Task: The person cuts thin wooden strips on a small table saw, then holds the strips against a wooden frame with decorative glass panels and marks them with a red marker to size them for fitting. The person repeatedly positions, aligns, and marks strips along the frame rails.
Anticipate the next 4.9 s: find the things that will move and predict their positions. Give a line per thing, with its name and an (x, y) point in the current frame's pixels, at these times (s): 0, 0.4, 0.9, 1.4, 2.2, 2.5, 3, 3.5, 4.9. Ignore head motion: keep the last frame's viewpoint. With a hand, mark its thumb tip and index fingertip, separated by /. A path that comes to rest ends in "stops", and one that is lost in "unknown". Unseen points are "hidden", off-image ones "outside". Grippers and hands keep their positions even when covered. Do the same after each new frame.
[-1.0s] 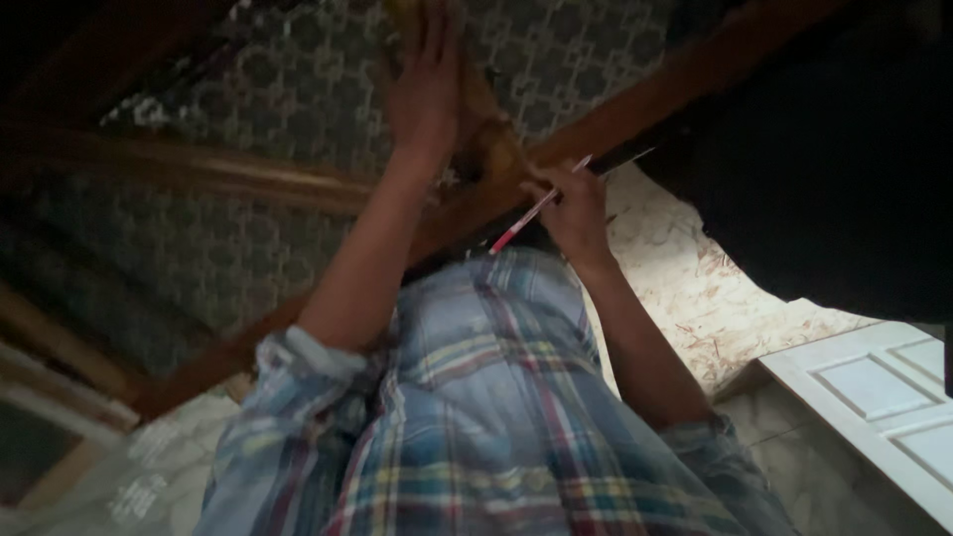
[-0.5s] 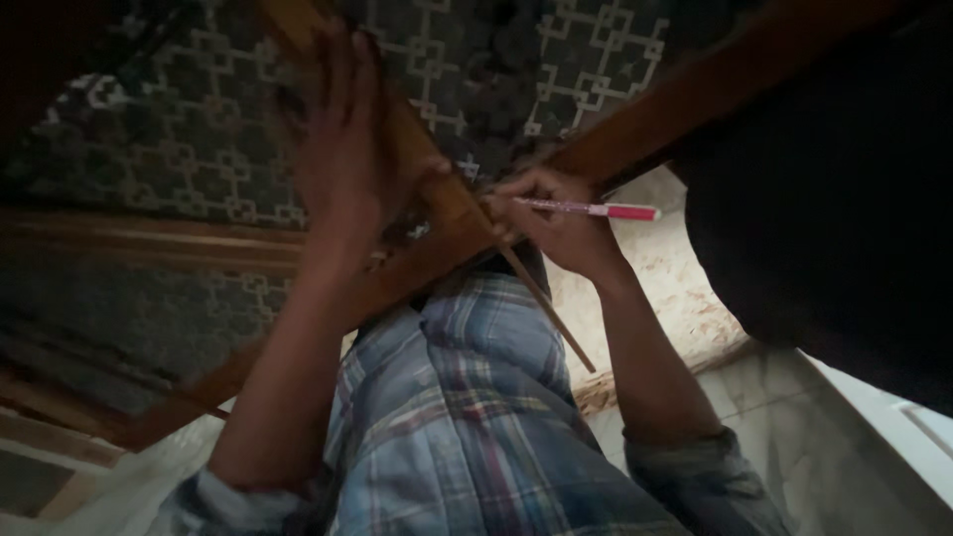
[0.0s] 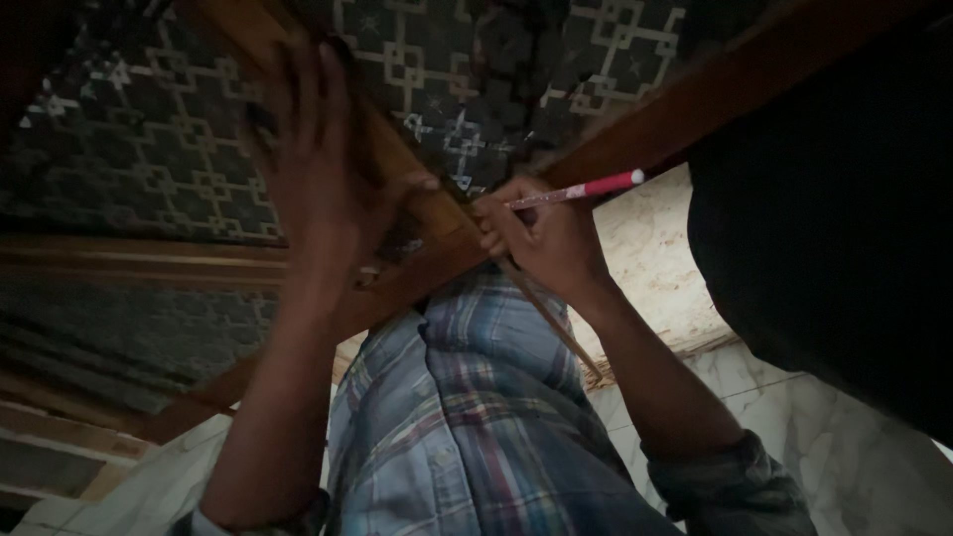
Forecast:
red and white marker: (567, 192) (567, 193) (568, 189) (561, 186) (614, 226) (515, 296) (546, 346) (389, 370) (564, 176)
long thin wooden strip: (436, 168) (432, 169) (428, 166) (422, 161) (419, 158) (400, 122) (368, 35) (15, 343) outside
left hand: (437, 179)/(328, 54) (439, 176)/(331, 55) (436, 174)/(323, 49) (429, 167)/(321, 45) (428, 160)/(320, 41) (417, 133)/(326, 22) (371, 218)/(324, 145) (175, 370)/(190, 332) outside
right hand: (490, 207)/(484, 210) (492, 207)/(486, 207) (486, 201)/(484, 204) (480, 194)/(481, 203) (529, 194)/(515, 187) (513, 268)/(527, 243) (529, 321)/(539, 288) (345, 344)/(331, 304) (533, 82)/(550, 75)

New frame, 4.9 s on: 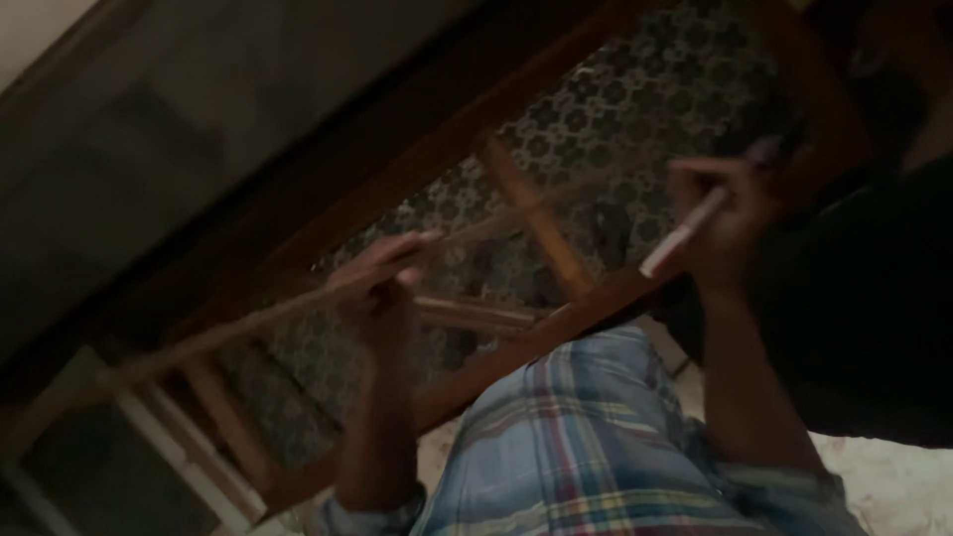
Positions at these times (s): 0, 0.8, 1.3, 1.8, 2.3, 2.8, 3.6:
red and white marker: (698, 219) (650, 365) (619, 379) (599, 391) (602, 392) (613, 381) (589, 352)
long thin wooden strip: (372, 277) (362, 301) (387, 327) (379, 293) (369, 327) (340, 326) (287, 348)
left hand: (414, 268)/(411, 234) (411, 292)/(416, 260) (455, 260)/(453, 243) (431, 266)/(426, 246) (426, 269)/(418, 252) (396, 279)/(389, 261) (414, 339)/(411, 326)
right hand: (684, 172)/(689, 174) (614, 325)/(626, 324) (582, 347)/(589, 340) (562, 370)/(571, 356) (558, 369)/(561, 351) (575, 355)/(569, 348) (542, 339)/(544, 317)

